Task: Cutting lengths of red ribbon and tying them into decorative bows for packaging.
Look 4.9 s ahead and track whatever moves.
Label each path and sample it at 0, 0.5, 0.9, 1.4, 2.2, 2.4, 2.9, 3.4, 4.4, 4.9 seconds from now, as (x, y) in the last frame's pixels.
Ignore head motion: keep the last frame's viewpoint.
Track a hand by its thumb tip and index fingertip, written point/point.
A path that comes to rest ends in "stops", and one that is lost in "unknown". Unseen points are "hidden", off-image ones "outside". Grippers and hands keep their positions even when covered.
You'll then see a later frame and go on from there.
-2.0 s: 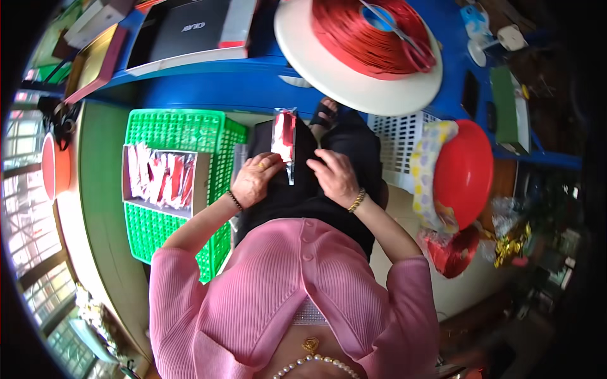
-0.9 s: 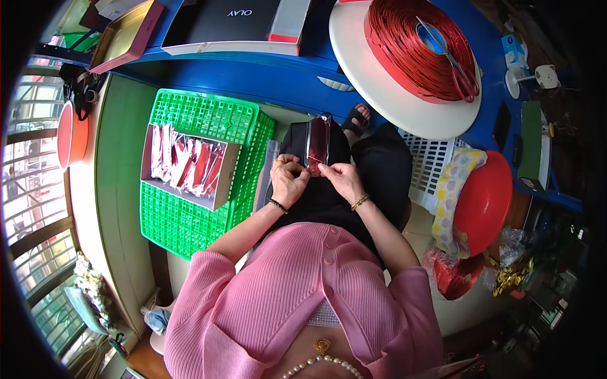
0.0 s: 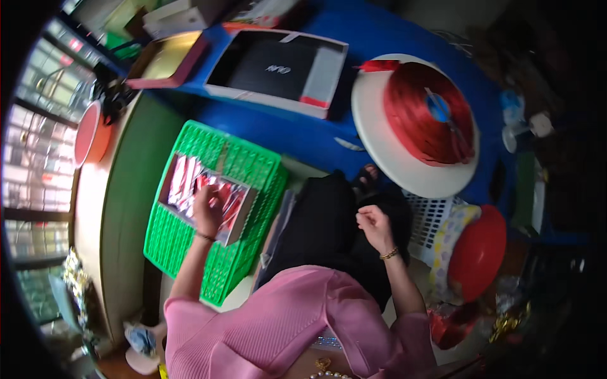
red-handled scissors: (451, 125) (450, 127) (445, 123) (449, 149) (415, 116) (418, 114) (429, 122) (435, 122) (355, 165) (422, 123)
length of red ribbon: hidden hidden hidden (318, 139) (303, 202) (300, 188) (286, 165) (305, 175) (326, 175) (327, 178)
left hand: (217, 195)/(217, 188) (266, 139)/(264, 125) (362, 72)/(357, 66) (269, 192)/(263, 198) (272, 208)/(272, 196) (355, 146)/(354, 118) (333, 144)/(330, 142) (319, 183)/(313, 167) (326, 185)/(330, 181) (328, 178)/(326, 184)
right hand: (358, 216)/(360, 213) (464, 152)/(468, 142) (461, 150)/(466, 149) (446, 173)/(452, 173) (426, 140)/(435, 125) (429, 136)/(438, 123) (440, 144)/(447, 132) (444, 144)/(451, 132) (336, 177)/(345, 174) (394, 135)/(403, 131)

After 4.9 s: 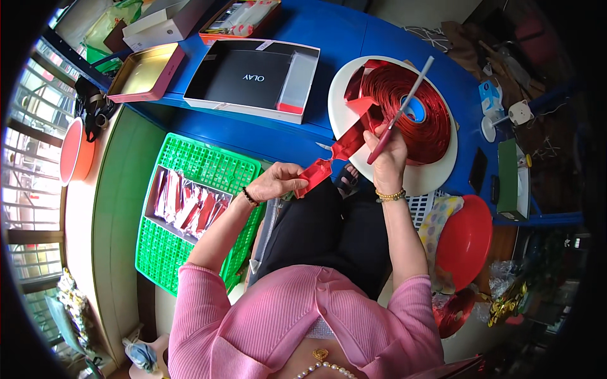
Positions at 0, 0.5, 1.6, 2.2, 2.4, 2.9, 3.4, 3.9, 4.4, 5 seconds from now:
red-handled scissors: (394, 121) (340, 206) (412, 123) (421, 121) stops
length of red ribbon: (305, 182) (288, 178) (274, 132) (309, 146) (299, 146) (315, 169) (320, 163) (284, 88) (256, 110) (306, 99)
left hand: (306, 181)/(305, 187) (290, 170)/(294, 174) (278, 129)/(280, 133) (307, 136)/(314, 139) (294, 130)/(301, 129) (299, 165)/(310, 129) (336, 174)/(334, 178) (298, 50)/(319, 72) (242, 58)/(272, 79) (320, 83)/(327, 101)
right hand: (367, 135)/(376, 130) (341, 233)/(343, 227) (409, 152)/(419, 155) (321, 194)/(337, 161) (302, 191)/(309, 186) (321, 173)/(326, 171) (330, 159)/(334, 157) (280, 195)/(284, 163) (304, 172)/(307, 162) (293, 180)/(314, 130)

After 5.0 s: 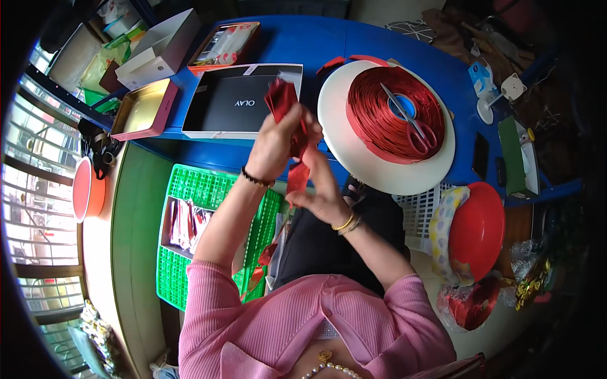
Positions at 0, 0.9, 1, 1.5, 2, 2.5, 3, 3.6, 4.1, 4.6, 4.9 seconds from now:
length of red ribbon: (289, 121) (289, 145) (299, 146) (308, 157) (253, 122) (294, 151) (228, 121) (276, 143) (310, 162) (322, 210) (332, 236)
left hand: (298, 105)/(309, 120) (266, 125)/(301, 132) (301, 153)/(315, 143) (322, 169)/(324, 160) (239, 89)/(266, 103) (306, 158)/(307, 139) (212, 98)/(237, 102) (284, 137)/(299, 141) (316, 174)/(324, 176) (331, 210)/(332, 222) (343, 245)/(347, 245)
right hand: (289, 199)/(304, 148) (312, 166)/(311, 162) (313, 158)/(311, 155) (313, 153)/(311, 147) (294, 210)/(292, 193) (309, 160)/(306, 146) (298, 212)/(292, 201) (304, 192)/(300, 159) (361, 147)/(330, 150) (334, 204)/(328, 192) (331, 221)/(329, 210)

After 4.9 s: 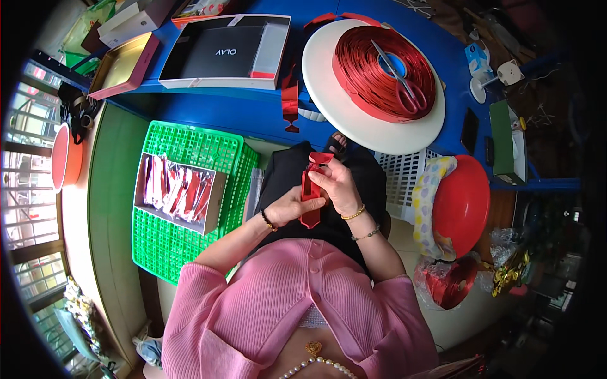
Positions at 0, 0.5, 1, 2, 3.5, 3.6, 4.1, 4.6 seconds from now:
length of red ribbon: (311, 189) (301, 207) (301, 204) (301, 208) (309, 180) (300, 199) (307, 198) (308, 210)
left hand: (322, 201)/(327, 201) (310, 201)/(316, 200) (311, 196)/(319, 193) (307, 201)/(314, 180) (316, 195)/(309, 157) (312, 193)/(313, 155) (313, 185)/(320, 183) (315, 203)/(318, 206)
right hand: (311, 172)/(310, 161) (318, 195)/(317, 175) (314, 191)/(310, 176) (312, 200)/(315, 199) (317, 168)/(318, 164) (319, 174)/(319, 169) (314, 179)/(315, 169) (314, 191)/(311, 178)

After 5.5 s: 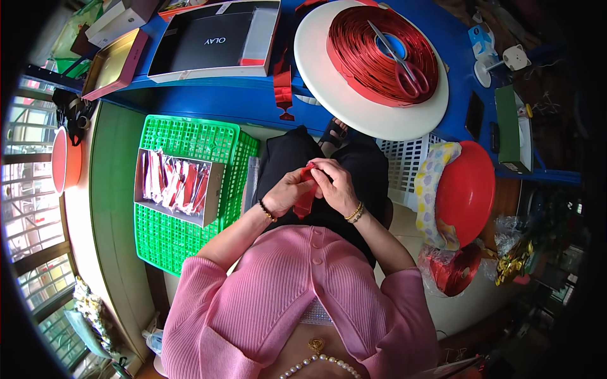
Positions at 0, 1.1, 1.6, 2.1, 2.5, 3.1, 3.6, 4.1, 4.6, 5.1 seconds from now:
length of red ribbon: (305, 192) (304, 192) (296, 167) (294, 160) (297, 162) (301, 161) (295, 153) (311, 132) (315, 139) (332, 136)
clear plastic sleeve: hidden hidden hidden hidden hidden hidden hidden hidden (257, 31) (259, 80)
left hand: (313, 182)/(320, 176) (311, 175)/(321, 175) (290, 147)/(299, 146) (282, 138)/(292, 137) (293, 142)/(301, 142) (292, 136)/(303, 136) (279, 129)/(288, 127) (255, 51)/(242, 52) (242, 51)/(240, 55) (258, 95)/(265, 97)
right hand: (315, 170)/(314, 165) (314, 167)/(312, 160) (305, 179)/(304, 163) (303, 175)/(305, 177) (306, 168)/(306, 169) (304, 171)/(308, 173) (296, 161)/(302, 155) (314, 146)/(321, 142) (317, 153)/(323, 150) (333, 150)/(340, 146)

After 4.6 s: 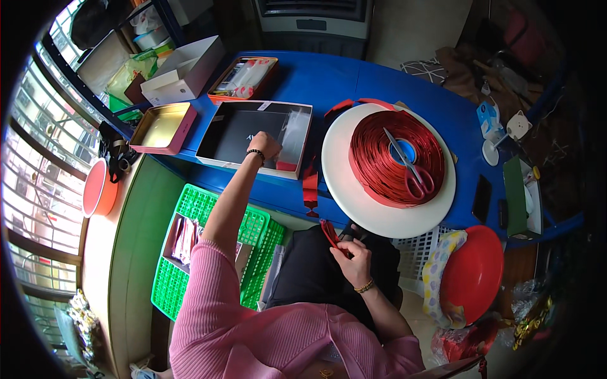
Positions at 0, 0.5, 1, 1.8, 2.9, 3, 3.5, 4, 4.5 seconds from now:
length of red ribbon: (333, 237) (347, 236) (329, 236) (329, 242) (320, 242) (319, 244) (312, 243) (310, 238) (310, 234)
clear plastic sleeve: (289, 133) (289, 183) (307, 205) (307, 206) (298, 207) (293, 209) (304, 221) (306, 229) (311, 232)
left hand: (276, 150)/(274, 153) (288, 196)/(293, 197) (307, 219)/(311, 222) (300, 219)/(304, 221) (312, 216)/(320, 217) (308, 214)/(316, 217) (314, 228)/(323, 231) (307, 227)/(318, 229) (314, 236)/(325, 239)
right hand: (334, 249)/(339, 246) (346, 248)/(352, 244) (336, 250)/(340, 247) (338, 257)/(341, 253) (319, 262)/(326, 244) (321, 270)/(329, 246) (324, 260)/(321, 253) (321, 257)/(319, 251) (322, 255)/(321, 247)

